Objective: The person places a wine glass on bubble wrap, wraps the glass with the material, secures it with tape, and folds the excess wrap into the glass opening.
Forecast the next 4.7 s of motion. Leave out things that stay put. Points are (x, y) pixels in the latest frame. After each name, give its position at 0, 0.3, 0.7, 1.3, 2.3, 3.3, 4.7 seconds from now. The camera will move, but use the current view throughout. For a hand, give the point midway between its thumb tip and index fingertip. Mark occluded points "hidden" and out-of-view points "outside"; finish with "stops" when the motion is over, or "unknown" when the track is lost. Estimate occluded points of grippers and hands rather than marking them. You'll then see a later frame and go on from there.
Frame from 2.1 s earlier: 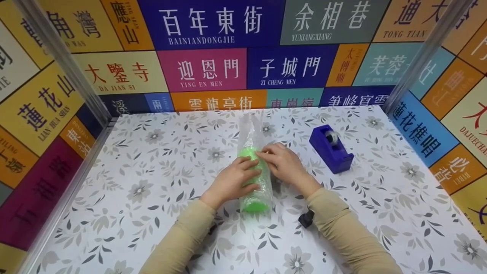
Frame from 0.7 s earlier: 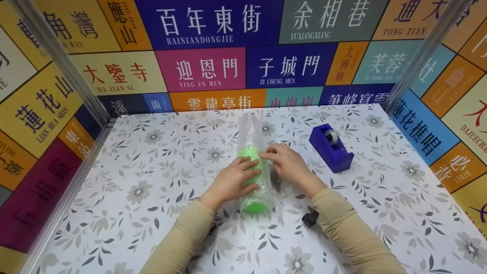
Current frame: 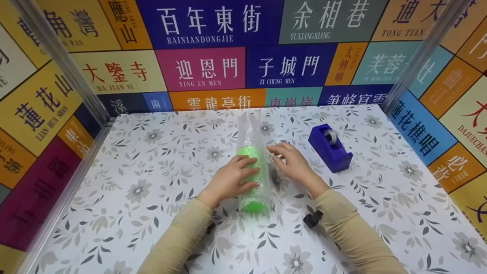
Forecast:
green glass wrapped in bubble wrap: (253, 171) (253, 171) (253, 171) (253, 170) (255, 153) (262, 142) (257, 143)
left hand: (264, 173) (264, 169) (257, 154) (248, 144) (254, 134) (257, 140) (258, 140)
right hand: (273, 149) (273, 149) (272, 149) (271, 148) (272, 134) (279, 140) (269, 138)

